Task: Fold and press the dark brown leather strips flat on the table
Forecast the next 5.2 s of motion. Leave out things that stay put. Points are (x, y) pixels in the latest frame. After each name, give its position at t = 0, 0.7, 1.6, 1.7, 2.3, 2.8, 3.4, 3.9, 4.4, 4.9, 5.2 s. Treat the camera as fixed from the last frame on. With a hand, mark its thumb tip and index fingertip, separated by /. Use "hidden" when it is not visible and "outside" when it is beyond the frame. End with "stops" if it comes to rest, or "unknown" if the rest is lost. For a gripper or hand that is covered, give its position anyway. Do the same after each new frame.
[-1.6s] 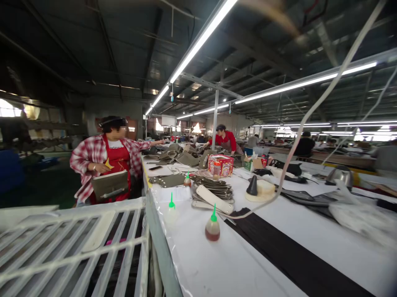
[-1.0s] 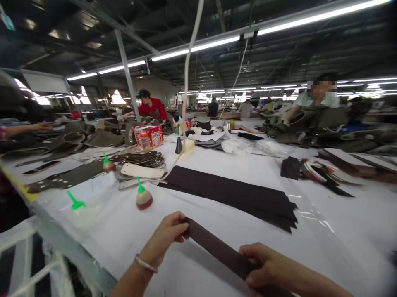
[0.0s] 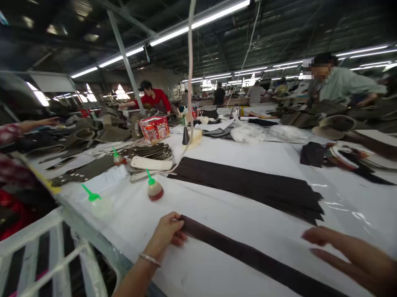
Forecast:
dark brown leather strip: (261, 262) (243, 249) (238, 247) (238, 247) (236, 246) (235, 244) (232, 241) (234, 242) (238, 243) (240, 247) (247, 251)
left hand: (188, 219)/(182, 221) (175, 229)/(183, 220) (175, 236)/(183, 227) (175, 235)/(183, 226) (175, 235)/(183, 226) (174, 236)/(182, 226) (173, 235)/(182, 225) (173, 234)/(182, 226) (174, 232)/(186, 223) (178, 232)/(192, 224) (182, 232)/(197, 225)
right hand: (315, 251)/(303, 240) (194, 225)/(189, 223) (195, 224)/(186, 223) (194, 224)/(185, 224) (194, 227)/(184, 225) (192, 230)/(184, 225) (192, 230)/(182, 223) (197, 231)/(182, 216) (201, 231)/(196, 234) (210, 237)/(201, 236) (216, 242)/(208, 239)

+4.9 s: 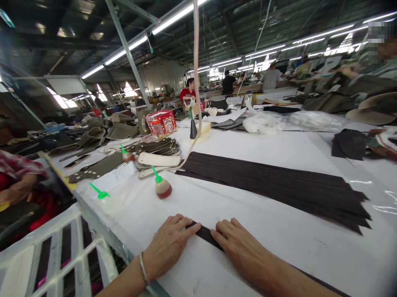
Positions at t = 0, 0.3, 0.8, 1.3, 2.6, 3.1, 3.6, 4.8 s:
dark brown leather strip: (261, 257) (269, 262) (289, 276) (322, 295) outside outside outside outside
left hand: (187, 234)/(202, 226) (191, 235)/(208, 227) (190, 233)/(209, 229) (231, 258)/(247, 249) (276, 282)/(305, 273) (236, 243)/(249, 225) outside outside
right hand: (223, 242)/(213, 240) (231, 248)/(221, 245) (256, 259)/(241, 256) (264, 264)/(253, 262) outside outside outside outside

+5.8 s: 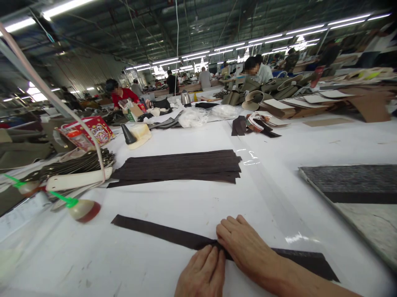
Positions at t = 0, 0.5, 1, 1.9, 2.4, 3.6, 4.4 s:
dark brown leather strip: (220, 249) (217, 247) (221, 249) (227, 252) (221, 250) (227, 254) (230, 255)
left hand: (213, 266)/(223, 253) (203, 251)/(213, 240) (198, 251)/(216, 238) (196, 258)/(225, 240) (197, 257)/(231, 244) (252, 272)/(283, 262) (256, 273)/(283, 262)
right hand: (224, 239)/(221, 244) (227, 246)/(218, 243) (239, 249)/(233, 254) (251, 256)/(244, 257) (280, 268)/(272, 268) (334, 292)/(311, 279) outside/(353, 294)

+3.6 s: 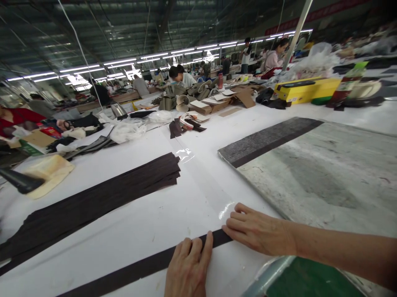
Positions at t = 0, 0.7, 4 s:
left hand: (192, 258)/(210, 233) (195, 257)/(210, 233) (148, 187)/(146, 172)
right hand: (234, 234)/(226, 233) (258, 228)/(244, 227) (238, 160)/(235, 163)

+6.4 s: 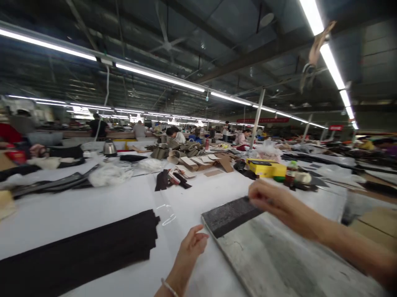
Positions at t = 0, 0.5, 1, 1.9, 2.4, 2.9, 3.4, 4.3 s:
dark brown leather strip: (292, 221) (193, 289) outside outside outside outside outside outside
left hand: (203, 238)/(202, 228) outside/(104, 295) unknown
right hand: (253, 196)/(255, 201) outside outside unknown

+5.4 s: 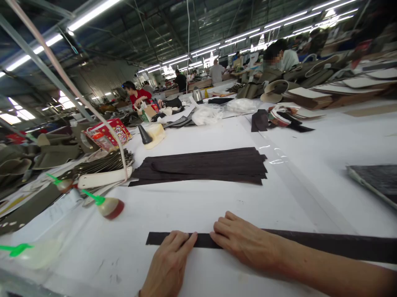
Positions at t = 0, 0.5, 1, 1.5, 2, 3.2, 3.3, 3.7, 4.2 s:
dark brown leather strip: (267, 242) (273, 243) (254, 246) (252, 246) (250, 250) (258, 253) (255, 251) (241, 249) (244, 250)
left hand: (184, 249)/(199, 233) (179, 251)/(197, 233) (189, 244)/(203, 228) (189, 252)/(209, 232) (188, 251)/(212, 232) (259, 269)/(282, 250) (258, 268)/(282, 250) (255, 263)/(287, 251) (257, 262)/(291, 253)
right hand: (222, 240)/(220, 244) (246, 241)/(244, 249) (218, 241)/(214, 243) (249, 246)/(240, 249) (273, 251)/(261, 253) (308, 265)/(298, 265) (312, 267)/(304, 266) (354, 281)/(332, 274) outside/(369, 283)

